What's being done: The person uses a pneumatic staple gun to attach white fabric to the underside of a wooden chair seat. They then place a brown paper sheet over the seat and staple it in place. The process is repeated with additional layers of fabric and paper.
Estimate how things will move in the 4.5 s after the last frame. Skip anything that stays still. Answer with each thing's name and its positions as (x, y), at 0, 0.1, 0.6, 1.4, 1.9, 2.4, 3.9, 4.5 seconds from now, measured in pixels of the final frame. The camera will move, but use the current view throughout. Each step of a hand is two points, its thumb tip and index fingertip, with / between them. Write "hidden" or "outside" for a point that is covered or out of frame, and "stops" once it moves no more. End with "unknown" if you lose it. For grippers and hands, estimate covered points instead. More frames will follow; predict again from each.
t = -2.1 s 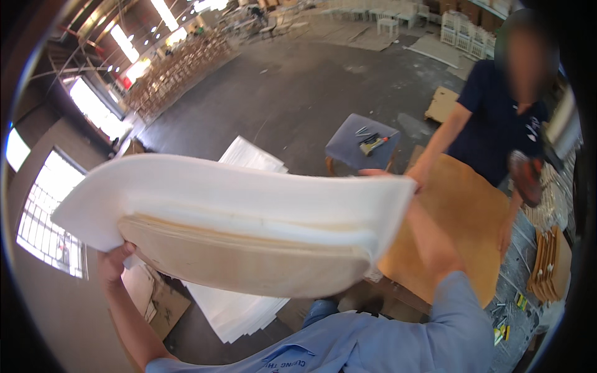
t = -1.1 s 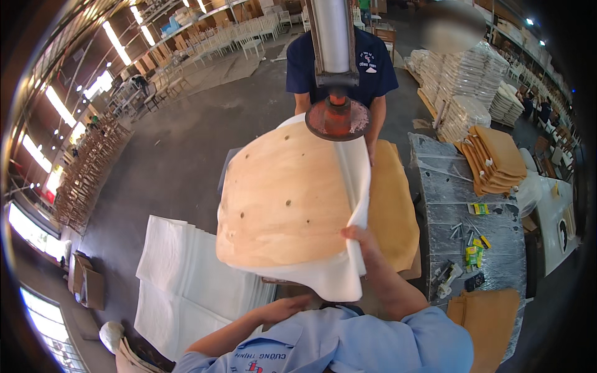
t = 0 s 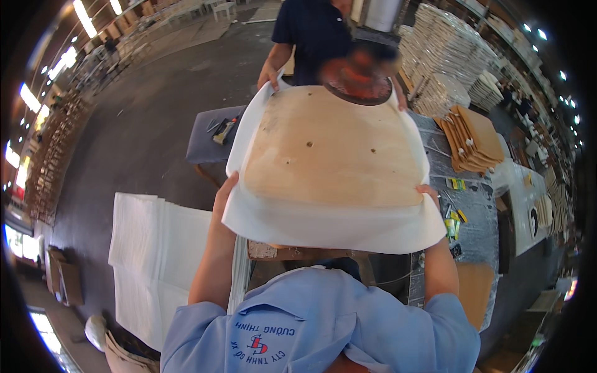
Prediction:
wooden chair seat with white foam padding: (336, 157) (345, 162) (340, 170) (339, 171) (340, 174) (336, 170) stops
brown cover sheet: (337, 166) (337, 166) (337, 166) (337, 166) hidden hidden (407, 168) (413, 165)
left hand: (234, 171)/(253, 165) (251, 177)/(268, 173) (269, 198)/(267, 183) (267, 205)/(264, 194) (274, 206)/(268, 199) (266, 207)/(260, 204) (251, 194)/(253, 195) (260, 196)/(260, 205)
right hand: (419, 187)/(402, 178) (421, 193)/(403, 188) (395, 200)/(393, 198) (389, 200)/(397, 203) (397, 203)/(402, 202) (403, 195)/(404, 199) (403, 194)/(404, 197) (412, 192)/(413, 196)

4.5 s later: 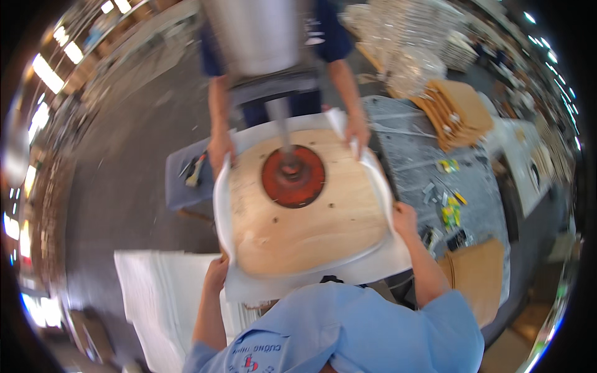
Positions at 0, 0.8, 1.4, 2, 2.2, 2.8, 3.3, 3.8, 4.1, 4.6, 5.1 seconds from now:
brown cover sheet: (384, 182) (379, 183) (375, 190) (374, 187) (374, 187) (374, 187) (370, 197) (379, 204) (382, 203) (348, 260) (305, 278)
left hand: (233, 251)/(238, 257) (228, 252)/(236, 256) (219, 249)/(224, 261) (285, 246)/(281, 218) (287, 250)/(283, 221) (286, 244)/(288, 238) (379, 259)/(384, 263) (372, 238)/(385, 245) (371, 235)/(381, 249) (248, 299)/(240, 299) (261, 277)/(264, 291)
right hand: (391, 204)/(393, 207) (390, 203)/(392, 213) (381, 204)/(386, 208) (330, 231)/(327, 209) (332, 233)/(328, 210) (374, 207)/(374, 193) (390, 236)/(387, 236) (380, 235)/(388, 246) (385, 233)/(395, 244) (387, 226)/(390, 237) (278, 294)/(274, 296)

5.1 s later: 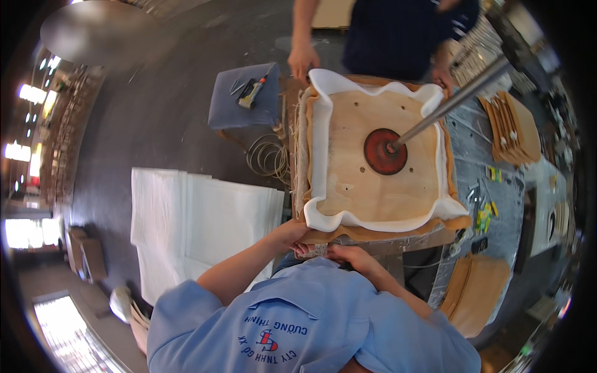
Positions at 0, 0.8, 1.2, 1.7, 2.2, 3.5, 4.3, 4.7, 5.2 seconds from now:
wooden chair seat with white foam padding: (378, 157) (378, 157) (376, 158) (375, 160) (377, 157) (396, 153) (375, 155) stops
brown cover sheet: (382, 235) (379, 238) (427, 233) (436, 224) (458, 219) (428, 212) (464, 222) (465, 222) (437, 207)
grey pneumatic staple gun: (460, 236) (460, 236) (460, 236) (460, 236) (460, 236) (452, 242) (454, 266) (434, 263) (431, 228)
left hand: (319, 222)/(317, 238) (315, 224)/(309, 243) (359, 250)/(363, 231) (356, 238)/(346, 232) (384, 233)/(373, 227) (395, 238)/(400, 222) (409, 229)/(405, 223) (410, 219)/(408, 212) (414, 208)/(410, 203)
right hand: (333, 244)/(324, 246) (316, 227)/(311, 241) (372, 239)/(374, 230) (375, 238)/(371, 232) (408, 232)/(405, 229) (459, 240)/(462, 245) (463, 258)/(464, 257) (434, 263)/(436, 257) (426, 227)/(426, 229)

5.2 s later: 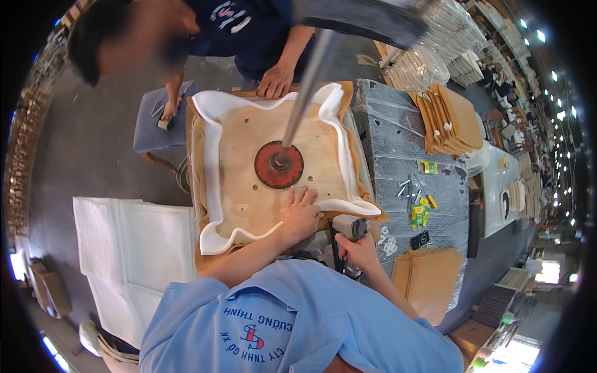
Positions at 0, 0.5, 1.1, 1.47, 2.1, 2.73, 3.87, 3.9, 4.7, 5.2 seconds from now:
brown cover sheet: (338, 216) (238, 255) (248, 257) (247, 259) (297, 228) (300, 228) (324, 218) (326, 217) (339, 210) (355, 169)
grey pneumatic staple gun: (347, 235) (347, 224) (351, 224) (350, 223) (348, 217) (347, 216) (308, 248) (309, 247) (341, 244) (349, 225)
left hand: (322, 217)/(318, 212) (320, 220)/(314, 212) (322, 215)/(318, 214) (323, 215)/(319, 214) (267, 250)/(260, 242) (277, 238)/(269, 239) (277, 228)/(272, 230) (277, 228)/(273, 230) (318, 221)/(311, 215) (322, 214)/(319, 212)
right hand: (336, 236)/(338, 238) (331, 225)/(336, 226) (333, 227)/(337, 224) (332, 224)/(336, 225) (328, 218)/(334, 219) (328, 218)/(337, 219) (280, 244)/(287, 248) (280, 243)/(287, 247) (332, 239)/(333, 237) (333, 222)/(337, 227)

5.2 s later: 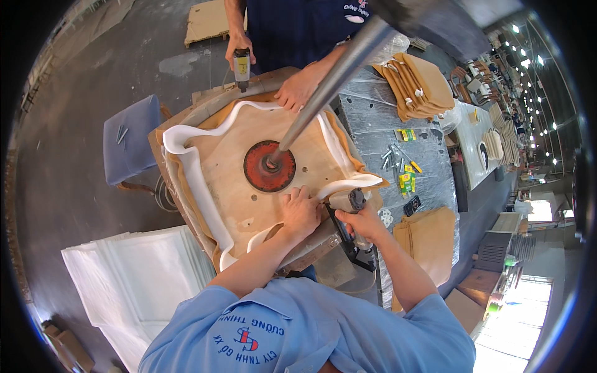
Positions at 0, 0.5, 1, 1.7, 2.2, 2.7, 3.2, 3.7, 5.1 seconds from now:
brown cover sheet: (345, 154) (346, 148) (348, 149) (348, 149) (348, 150) (346, 149) (340, 194) (339, 194) (335, 198)
grey pneumatic staple gun: (348, 210) (341, 205) (338, 207) (336, 211) (333, 214) (330, 218) (330, 221) (328, 222) (317, 229)
left hand: (322, 206)/(317, 204) (319, 209)/(314, 208) (318, 208)/(312, 207) (315, 212)/(309, 211) (311, 214)/(306, 214) (307, 218)/(302, 216) (305, 218)/(299, 215) (299, 220)/(294, 214) (290, 220)/(290, 215)
right hand: (335, 212)/(340, 215) (329, 209)/(336, 209) (327, 214)/(335, 216) (324, 219)/(332, 219) (323, 221)/(330, 221) (318, 227)/(327, 227) (316, 229)/(325, 230) (314, 230)/(324, 232) (303, 237)/(313, 240)

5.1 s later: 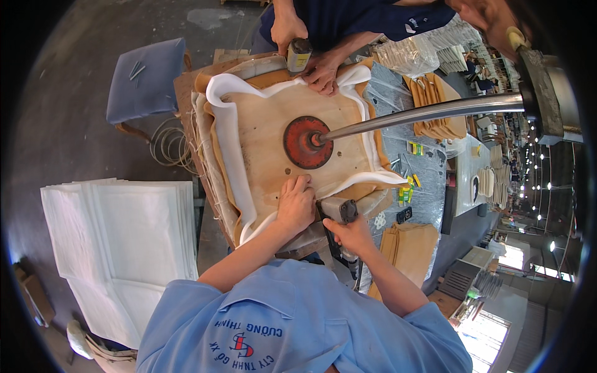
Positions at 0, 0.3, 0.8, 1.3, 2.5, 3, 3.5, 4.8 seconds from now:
brown cover sheet: (359, 191) (363, 190) (358, 192) (324, 204) (321, 204) (318, 202) (318, 205) (345, 198)
grey pneumatic staple gun: (339, 216) (339, 213) (335, 217) (337, 231) (336, 224) (337, 221) (339, 221) (307, 266)
left hand: (312, 202)/(313, 196) (308, 212)/(308, 182) (305, 210)/(303, 180) (228, 200)/(215, 176) (236, 205)/(214, 177) (233, 204)/(219, 179) (230, 205)/(222, 180) (273, 245)/(283, 231)
right hand: (324, 221)/(331, 226) (325, 217)/(331, 221) (318, 220)/(325, 222) (323, 230)/(330, 225) (320, 226)/(328, 217) (322, 222)/(330, 218) (324, 221)/(335, 211) (294, 269)/(305, 249)

